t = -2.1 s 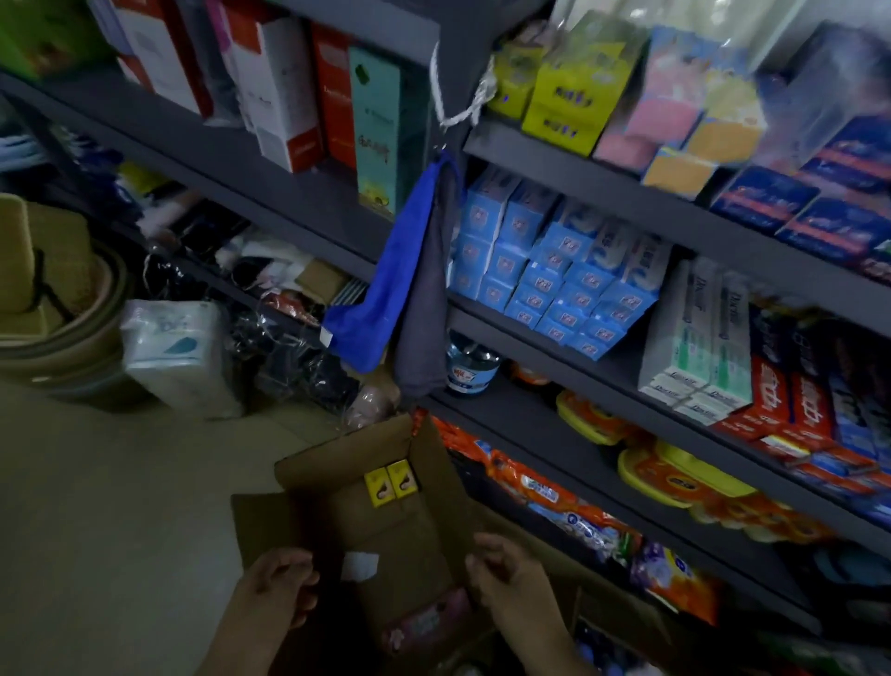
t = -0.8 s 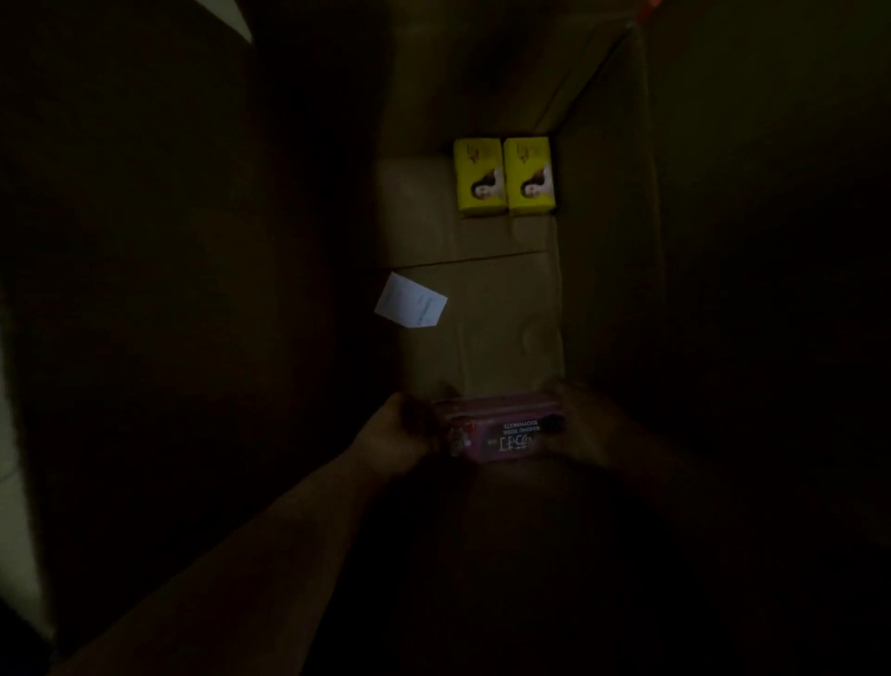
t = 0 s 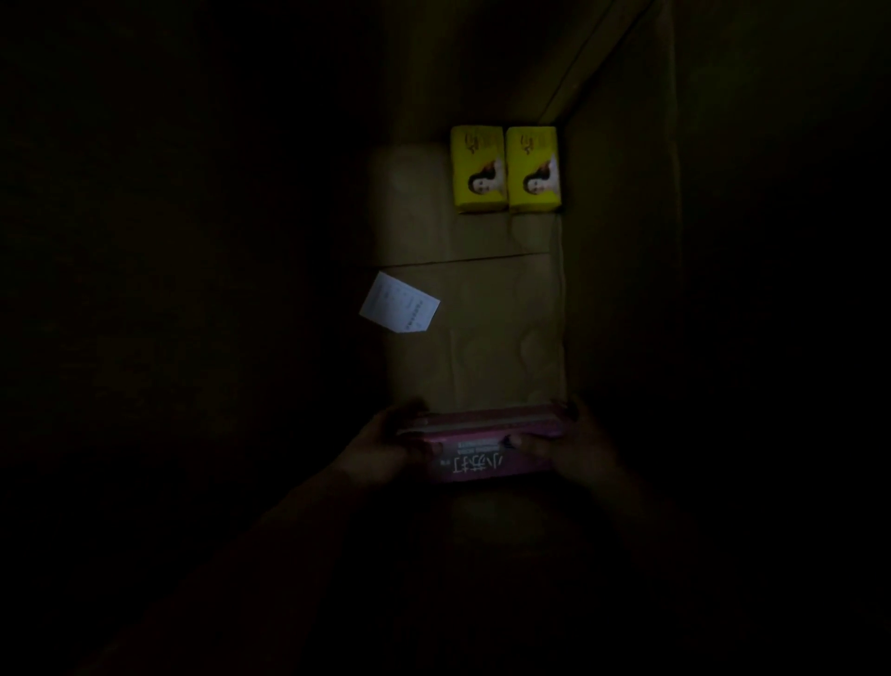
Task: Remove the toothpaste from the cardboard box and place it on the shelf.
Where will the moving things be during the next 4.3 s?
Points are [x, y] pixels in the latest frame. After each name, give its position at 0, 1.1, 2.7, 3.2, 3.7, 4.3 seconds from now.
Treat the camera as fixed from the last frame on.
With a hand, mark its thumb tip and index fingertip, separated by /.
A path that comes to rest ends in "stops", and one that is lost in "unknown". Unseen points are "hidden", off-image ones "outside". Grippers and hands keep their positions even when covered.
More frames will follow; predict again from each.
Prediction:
pink toothpaste box: [483, 456] [530, 309] [726, 323] [619, 339] [598, 338] [571, 316]
pink toothpaste box: [483, 422] [490, 261] [620, 272] [552, 316] [536, 311] [516, 274]
pink toothpaste box: hidden [482, 451] [482, 451] [482, 451] [493, 445] [467, 270]
left hand: [429, 453]/[420, 412] [474, 372]/[492, 310] [453, 394]/[453, 376] unknown
right hand: [504, 443]/[538, 394] [501, 279]/[476, 274] [722, 340]/[656, 317] [602, 354]/[568, 350] [578, 350]/[540, 342] [540, 325]/[514, 311]

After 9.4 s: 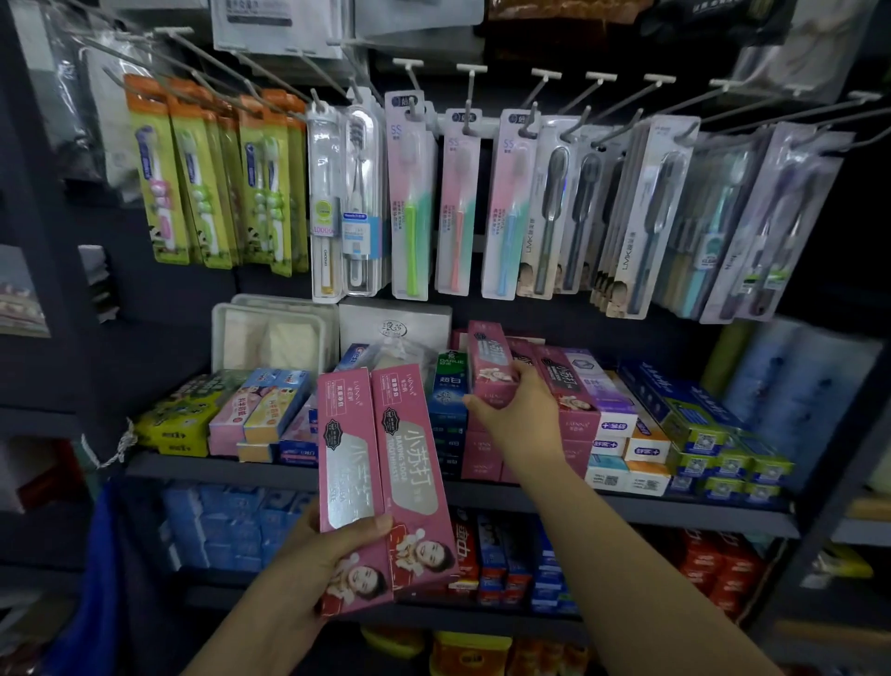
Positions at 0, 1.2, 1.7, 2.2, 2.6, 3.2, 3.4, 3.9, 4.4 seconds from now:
pink toothpaste box: [412, 477] [539, 359] [528, 359] stops
pink toothpaste box: [351, 491] [423, 392] [435, 398] [566, 364] stops
left hand: [400, 573]/[388, 494] [454, 407]/[453, 399] [457, 395]/[460, 402] [531, 359]/[539, 382] [478, 424]/[481, 425] [381, 500]/[389, 503] [261, 645]/[269, 641] outside outside
right hand: [462, 396]/[513, 362] [548, 369]/[554, 376] [541, 364]/[551, 369] [592, 394]/[583, 429] [592, 365]/[588, 388] [570, 416]/[568, 401] [413, 574]/[409, 562] outside outside

